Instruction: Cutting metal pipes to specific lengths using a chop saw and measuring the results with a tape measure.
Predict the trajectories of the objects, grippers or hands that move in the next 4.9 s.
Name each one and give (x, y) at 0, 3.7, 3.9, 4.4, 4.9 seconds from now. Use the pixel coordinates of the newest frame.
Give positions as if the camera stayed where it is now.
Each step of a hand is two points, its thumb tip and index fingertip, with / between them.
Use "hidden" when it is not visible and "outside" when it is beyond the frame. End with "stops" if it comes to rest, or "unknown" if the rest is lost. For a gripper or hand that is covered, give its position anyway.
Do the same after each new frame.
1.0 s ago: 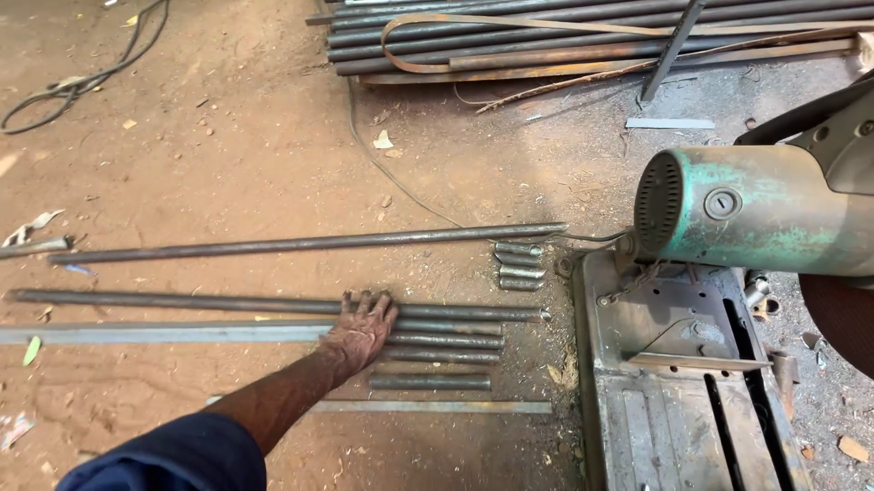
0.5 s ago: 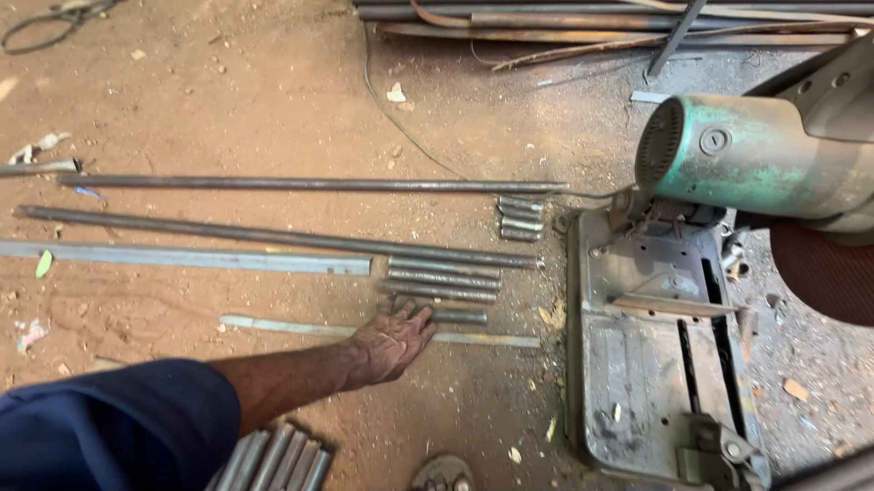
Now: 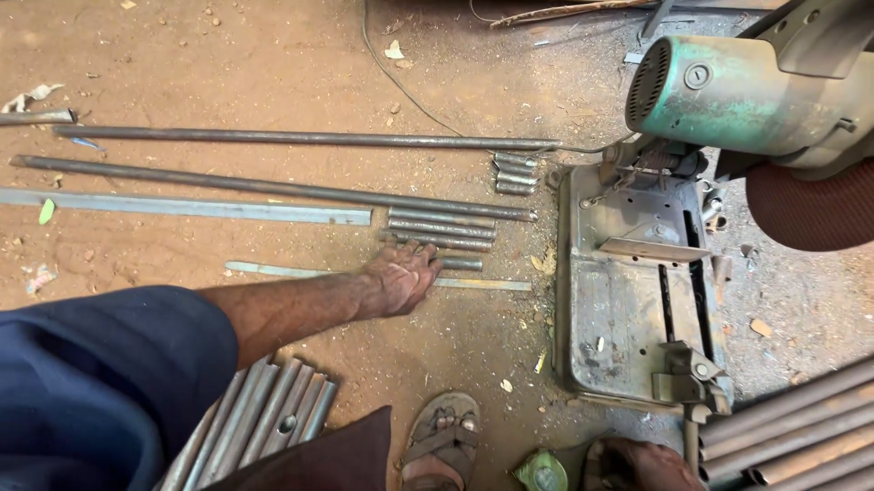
long flat metal strip: (376, 277) (376, 277) (376, 277) (376, 277) (440, 304)
green tape measure: (544, 472) (544, 472) (544, 472) (544, 472) (569, 449)
left hand: (427, 285)/(439, 258) (511, 421)/(500, 391) (497, 374)/(480, 354) (439, 295)/(446, 278) (477, 309)/(500, 298)
right hand: (608, 482)/(603, 447) outside outside (682, 400)/(664, 382) (555, 476)/(538, 450)

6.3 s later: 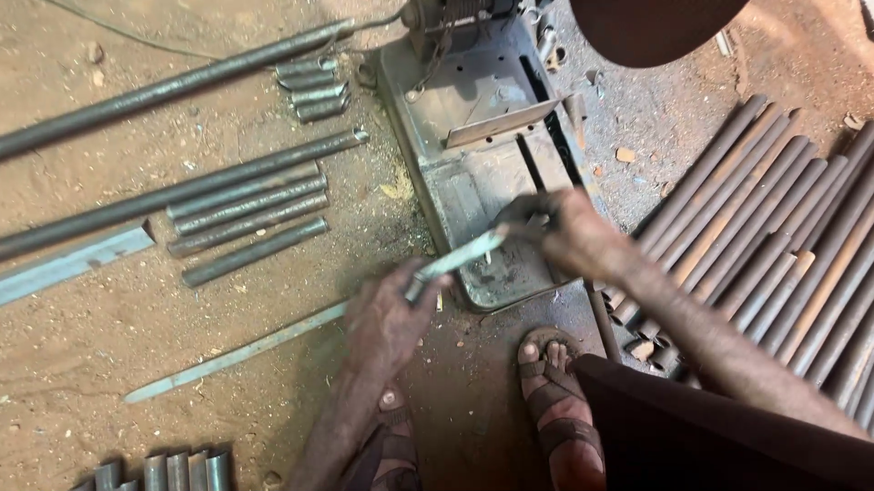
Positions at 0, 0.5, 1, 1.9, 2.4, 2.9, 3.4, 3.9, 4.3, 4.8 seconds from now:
long flat metal strip: (328, 316) (320, 309) (309, 309) (300, 299) (299, 304) (300, 308) (289, 303) (283, 306) (290, 309) (296, 311)
green tape measure: (407, 291) (362, 287) (361, 282) (362, 278) (365, 281) (368, 281) (365, 277) (364, 283) (365, 282) (343, 289)
small white chalk piece: (488, 258) (488, 258) (478, 248) (477, 230) (483, 235) (489, 241) hidden hidden hidden hidden
left hand: (444, 285)/(430, 266) (378, 278)/(371, 269) (381, 277)/(367, 272) (379, 274)/(367, 269) (382, 278)/(370, 273) (384, 276)/(372, 273) (384, 273)/(373, 271) (386, 278)/(372, 271) (387, 279)/(373, 272) (358, 283)/(356, 282)
right hand: (502, 239)/(500, 239) (517, 220)/(520, 217) (485, 253)/(494, 247) (485, 241)/(487, 242) (491, 249)/(497, 250) (502, 250)/(501, 245) (485, 237)/(494, 231) (481, 240)/(490, 232) (486, 252)/(488, 243) (501, 212)/(493, 206)

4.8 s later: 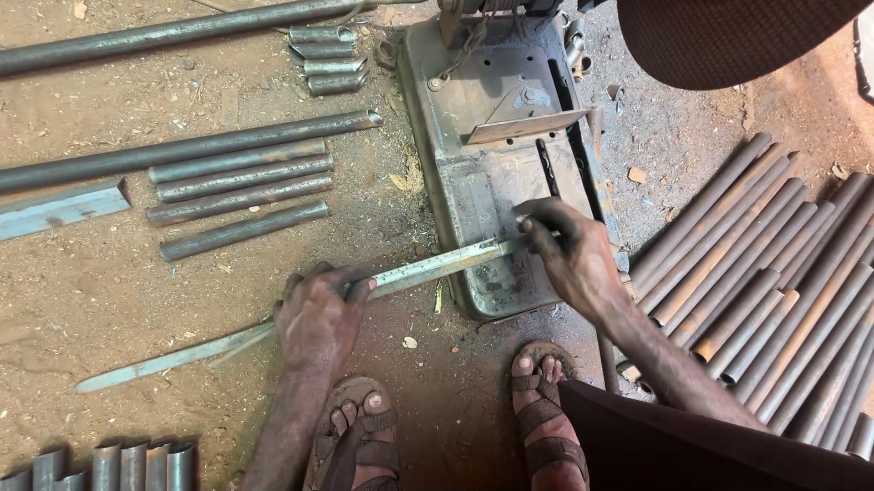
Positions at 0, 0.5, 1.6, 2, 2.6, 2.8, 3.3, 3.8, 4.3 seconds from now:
long flat metal strip: (311, 316) (309, 321) (316, 332) stops
green tape measure: (347, 289) (346, 289) (354, 299) (355, 299) (364, 298) stops
small white chalk piece: hidden hidden hidden hidden (484, 311) (476, 297) (475, 293) hidden hidden
left hand: (364, 285)/(360, 282) (370, 284)/(364, 281) (388, 312)/(378, 302) (388, 311)/(378, 300) (392, 313)/(381, 303) (393, 311)/(381, 301) (393, 313)/(375, 303) stops
right hand: (530, 227)/(520, 219) (495, 244)/(489, 239) (510, 271)/(504, 264) (508, 271)/(505, 264) (490, 318)/(487, 309) (485, 302)/(485, 298) (479, 298)/(486, 296) (478, 299)/(484, 298) (486, 331)/(477, 325)

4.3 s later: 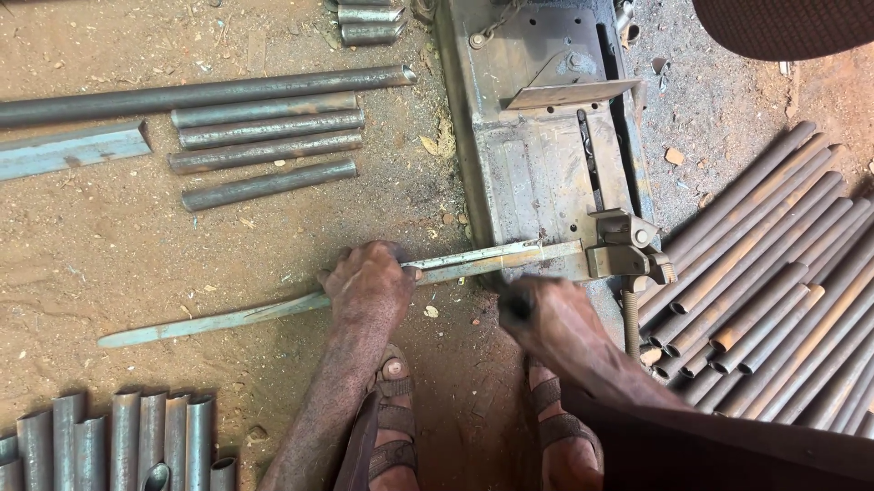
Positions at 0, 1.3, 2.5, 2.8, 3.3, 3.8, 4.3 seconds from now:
long flat metal strip: (341, 295) (347, 298) (356, 296) (357, 294) (354, 294) (367, 292) (376, 296)
green tape measure: (388, 259) (354, 271) (362, 271) (360, 270) (357, 268) (331, 272) (345, 271)
small white chalk piece: hidden (499, 280) (470, 272) (467, 295) (462, 337) (469, 332) (453, 321)
left hand: (416, 277)/(397, 265) (384, 288)/(371, 285) (387, 289)/(373, 285) (387, 287)/(374, 283) (381, 285)/(373, 283) (359, 290)/(345, 289) (380, 289)/(365, 283)
right hand: (515, 303)/(505, 297) (510, 288)/(509, 280) (481, 276)/(485, 275) (485, 286)/(485, 289) (476, 343)/(470, 343) (479, 342)/(473, 334) (466, 330)/(458, 322)

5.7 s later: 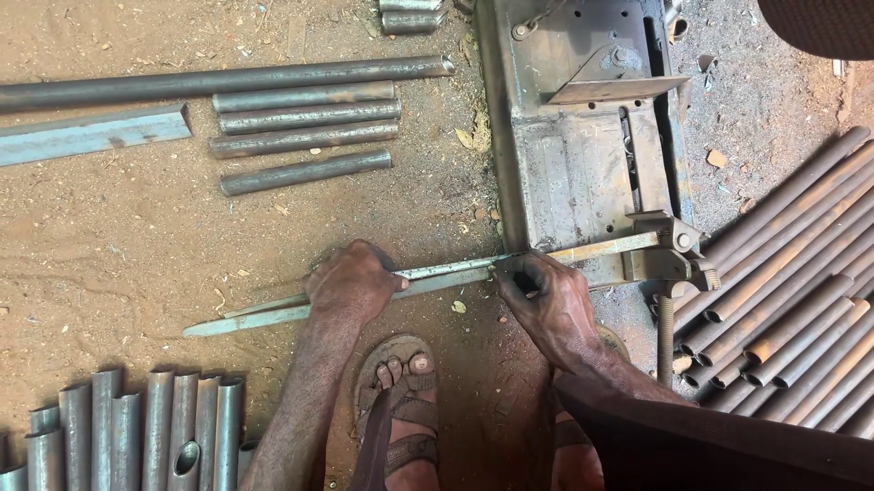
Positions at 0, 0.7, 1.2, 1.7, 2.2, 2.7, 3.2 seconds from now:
green tape measure: (376, 263) (375, 262) (342, 271) stops
small white chalk piece: (492, 267) hidden hidden hidden hidden (449, 276) hidden
left hand: (409, 286)/(382, 284) (407, 287)/(391, 286) (376, 293)/(359, 288) (368, 297)/(353, 293) (367, 298)/(350, 294) (371, 298)/(327, 279) (371, 296)/(329, 279)
right hand: (497, 277)/(503, 271) (506, 311)/(497, 308) (489, 339)/(489, 336) (486, 332)/(486, 329) (476, 314)/(472, 312) (463, 283)/(463, 279) (454, 277)/(457, 276)

